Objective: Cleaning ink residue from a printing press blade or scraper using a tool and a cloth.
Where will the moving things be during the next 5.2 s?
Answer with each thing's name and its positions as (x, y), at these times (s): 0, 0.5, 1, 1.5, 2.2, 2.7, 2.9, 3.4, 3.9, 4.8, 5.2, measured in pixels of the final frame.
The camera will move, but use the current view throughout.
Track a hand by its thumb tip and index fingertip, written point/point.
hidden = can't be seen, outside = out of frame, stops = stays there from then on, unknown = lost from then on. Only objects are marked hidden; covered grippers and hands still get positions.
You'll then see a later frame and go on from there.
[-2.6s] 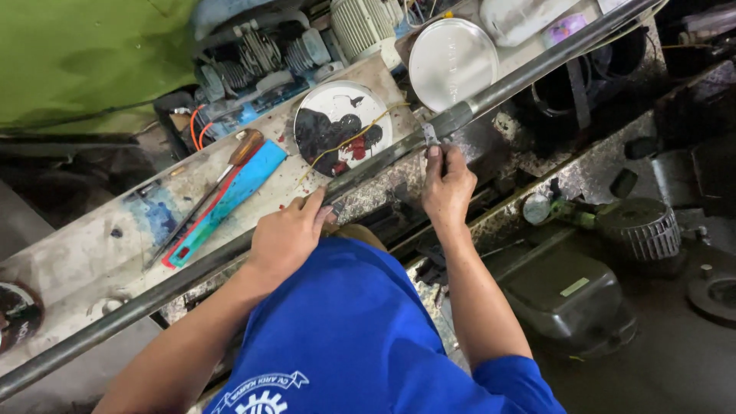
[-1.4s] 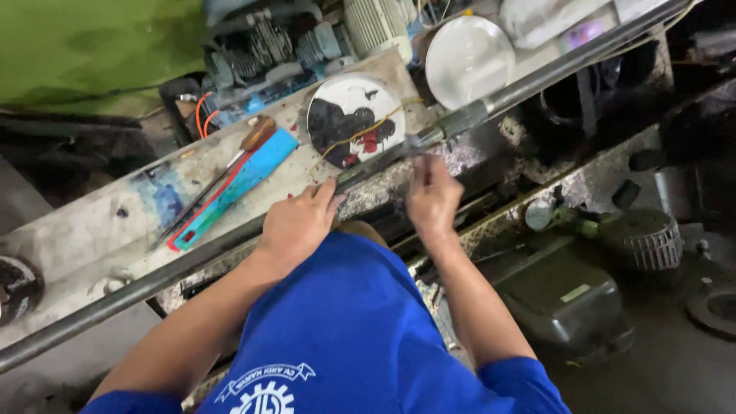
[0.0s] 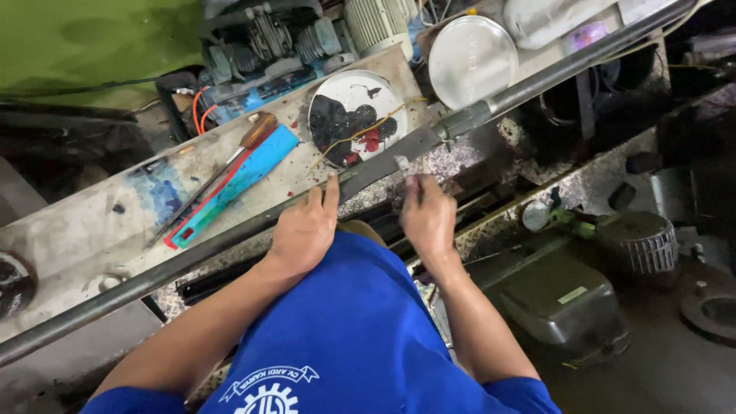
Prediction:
steel ink spatula with black handle: (370, 171) (365, 172) (355, 164) (354, 169) (361, 172) stops
small metal scraping blade: (404, 166) (353, 196) (396, 139) (395, 138) (388, 154) (366, 169) (369, 171) (354, 180) (427, 143) (457, 144) (450, 144)
left hand: (324, 209)/(329, 172) (339, 204)/(326, 176) (339, 190)/(319, 182) (338, 189)/(319, 184) (335, 187)/(324, 195) (336, 187)/(324, 193) (336, 187)/(322, 193) (336, 187)/(322, 192) (338, 192)/(323, 195) (335, 196)/(330, 199) (336, 205)/(319, 198)
right hand: (407, 181)/(407, 182) (360, 211)/(363, 210) (403, 154)/(405, 155) (394, 157)/(397, 159) (395, 165)/(394, 144) (377, 182)/(371, 162) (382, 181)/(376, 162) (365, 198)/(359, 179) (428, 152)/(432, 133) (461, 160)/(457, 160) (455, 157)/(455, 160)

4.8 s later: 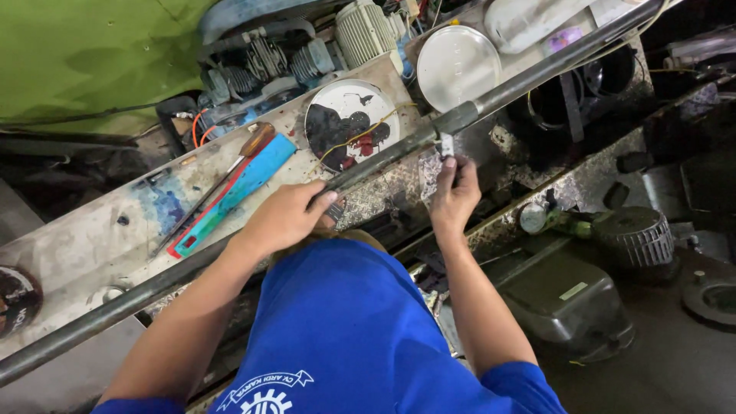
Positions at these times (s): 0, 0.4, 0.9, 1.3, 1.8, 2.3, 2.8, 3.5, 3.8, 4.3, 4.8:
small metal scraping blade: (447, 146) (441, 146) (421, 141) (424, 141) (441, 137) (432, 134) (411, 151) (362, 184) (377, 171) (400, 162) (406, 176)
left hand: (334, 198)/(329, 202) (335, 208)/(319, 202) (334, 203)/(319, 202) (333, 204)/(319, 201) (335, 206)/(319, 204) (337, 204)/(320, 204) (337, 206)/(320, 202) (337, 206)/(321, 203) (337, 208)/(320, 204) (339, 217)/(323, 204) (328, 207)/(325, 200)
right hand: (452, 161)/(449, 162) (446, 158)/(446, 162) (432, 152)/(427, 156) (426, 153)/(424, 158) (438, 152)/(437, 165) (432, 151)/(428, 159) (416, 160)/(411, 168) (382, 189)/(380, 190) (392, 181)/(392, 181) (416, 170)/(418, 172) (406, 188)/(408, 193)

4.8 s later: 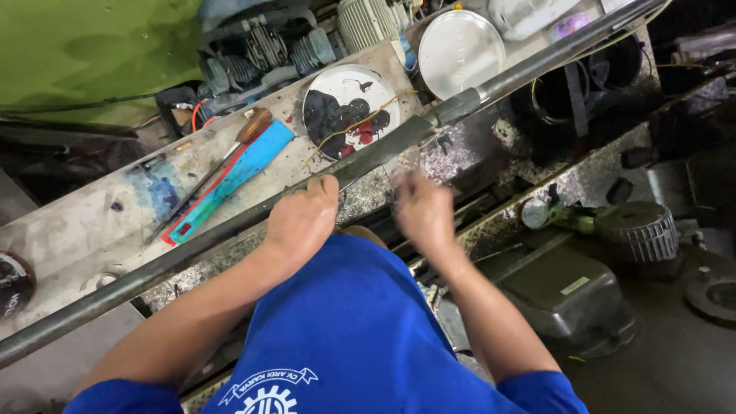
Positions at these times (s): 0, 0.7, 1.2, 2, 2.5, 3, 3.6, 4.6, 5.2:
steel ink spatula with black handle: (363, 162) (366, 162) (366, 160) (367, 162) (361, 173) (358, 172) (356, 173) (346, 169) (310, 166)
small metal scraping blade: (405, 164) (415, 146) (397, 152) (363, 198) (423, 139) (399, 149) (367, 171) (397, 150) (348, 168)
left hand: (323, 196)/(320, 189) (343, 195)/(330, 164) (343, 198)/(329, 166) (343, 199)/(332, 168) (330, 185)/(332, 211) (332, 188)/(328, 202) (330, 187)/(325, 205) (312, 193)/(317, 218) (293, 208)/(271, 187)
right hand: (405, 177)/(407, 183) (417, 163)/(417, 167) (394, 171)/(397, 175) (382, 196)/(383, 195) (431, 150)/(431, 155) (410, 159)/(408, 161) (366, 184)/(372, 186) (397, 170)/(393, 158) (376, 162)/(384, 150)

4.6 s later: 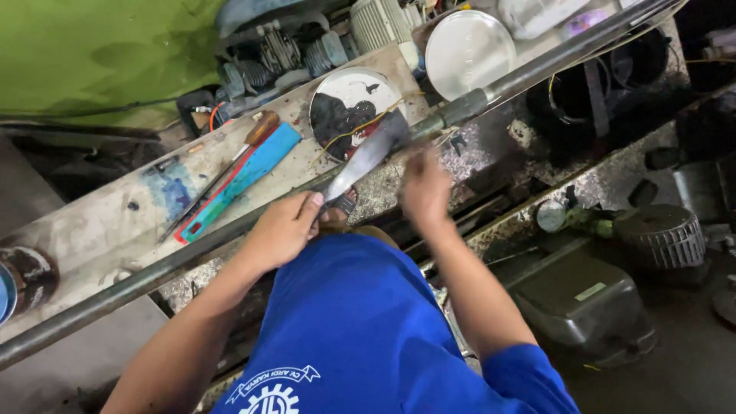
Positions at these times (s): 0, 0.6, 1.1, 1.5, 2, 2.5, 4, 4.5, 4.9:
steel ink spatula with black handle: (352, 173) (316, 169) (321, 180) (306, 156) (301, 155) (313, 161) (335, 151) (336, 148) (328, 150)
small metal scraping blade: (403, 153) (354, 171) (410, 126) (415, 102) (376, 157) (429, 82) (331, 164) (320, 182) (343, 150)
left hand: (319, 196)/(325, 220) (300, 210)/(280, 190) (296, 228)/(276, 205) (285, 216)/(260, 198) (286, 209)/(270, 190) (290, 224)/(285, 209) (301, 206)/(316, 222) (297, 223)/(319, 217) (299, 218)/(319, 208)
right hand: (403, 173)/(399, 161) (381, 166)/(388, 154) (408, 124)/(415, 129) (419, 116)/(417, 127) (364, 171)/(372, 145) (412, 111)/(417, 82) (351, 161)/(351, 162) (341, 176)/(341, 184) (355, 158)/(355, 160)

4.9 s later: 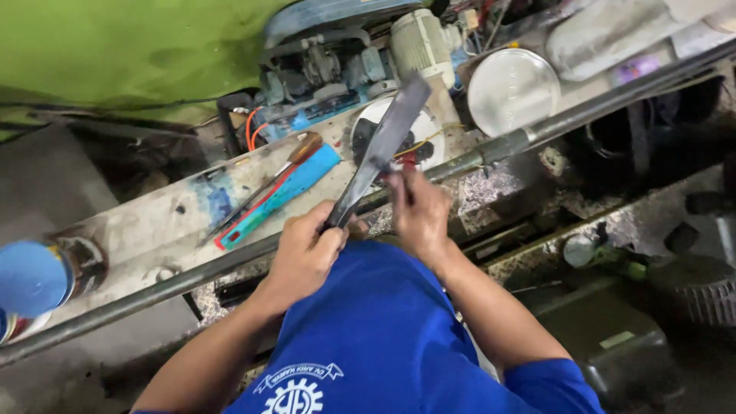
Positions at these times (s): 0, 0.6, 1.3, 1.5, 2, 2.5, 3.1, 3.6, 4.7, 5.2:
steel ink spatula with black handle: (370, 168) (374, 178) (380, 161) (405, 174) (392, 176) (392, 183) (390, 193) (405, 201) (405, 181) (406, 173)
small metal scraping blade: (383, 168) (427, 142) (489, 118) (486, 120) (480, 125) hidden hidden hidden (419, 171) (423, 157)
left hand: (337, 231)/(356, 223) (341, 222)/(346, 238) (342, 216)/(349, 232) (362, 222)/(365, 236) (344, 223)/(357, 239) (395, 194)/(392, 194) (374, 195)/(374, 213) (394, 219)/(403, 203) (400, 207)/(396, 178) (400, 206)/(395, 174)
right hand: (393, 177)/(394, 179) (442, 128)/(437, 136) (495, 131)/(480, 117) (442, 163)/(441, 161) (497, 138)/(482, 129) (416, 170)/(421, 183) (436, 165)/(435, 160) (483, 162)/(468, 160) (425, 186)/(425, 187) (430, 175)/(429, 180)

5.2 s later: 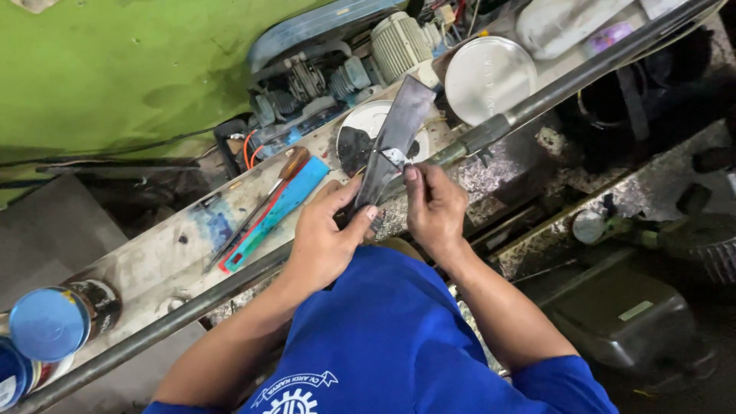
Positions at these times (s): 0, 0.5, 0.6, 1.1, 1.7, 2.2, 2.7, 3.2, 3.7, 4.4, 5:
steel ink spatula with black handle: (377, 176) (372, 172) (377, 170) (373, 171) (370, 181) (375, 195) (367, 202) (280, 182) (285, 205) (316, 215) (324, 227)
small metal scraping blade: (394, 158) (384, 168) (382, 173) (386, 165) (372, 192) (415, 152) (452, 134) (454, 136) (443, 149) hidden hidden
left hand: (375, 209)/(368, 178) (370, 211)/(367, 180) (370, 212)/(365, 181) (365, 210)/(364, 182) (354, 195)/(368, 181) (353, 192)/(383, 212) (354, 215)/(372, 225) (285, 193)/(279, 201) (288, 198)/(281, 199) (323, 213)/(310, 212) (359, 202)/(346, 213)
right hand: (403, 174)/(404, 180) (400, 179)/(401, 178) (397, 180)/(397, 179) (393, 179)/(394, 178) (392, 190)/(392, 195) (412, 167)/(414, 175) (453, 141)/(446, 141) (451, 157)/(449, 163) (439, 165)/(439, 167) (382, 174)/(382, 178) (423, 189)/(414, 196)

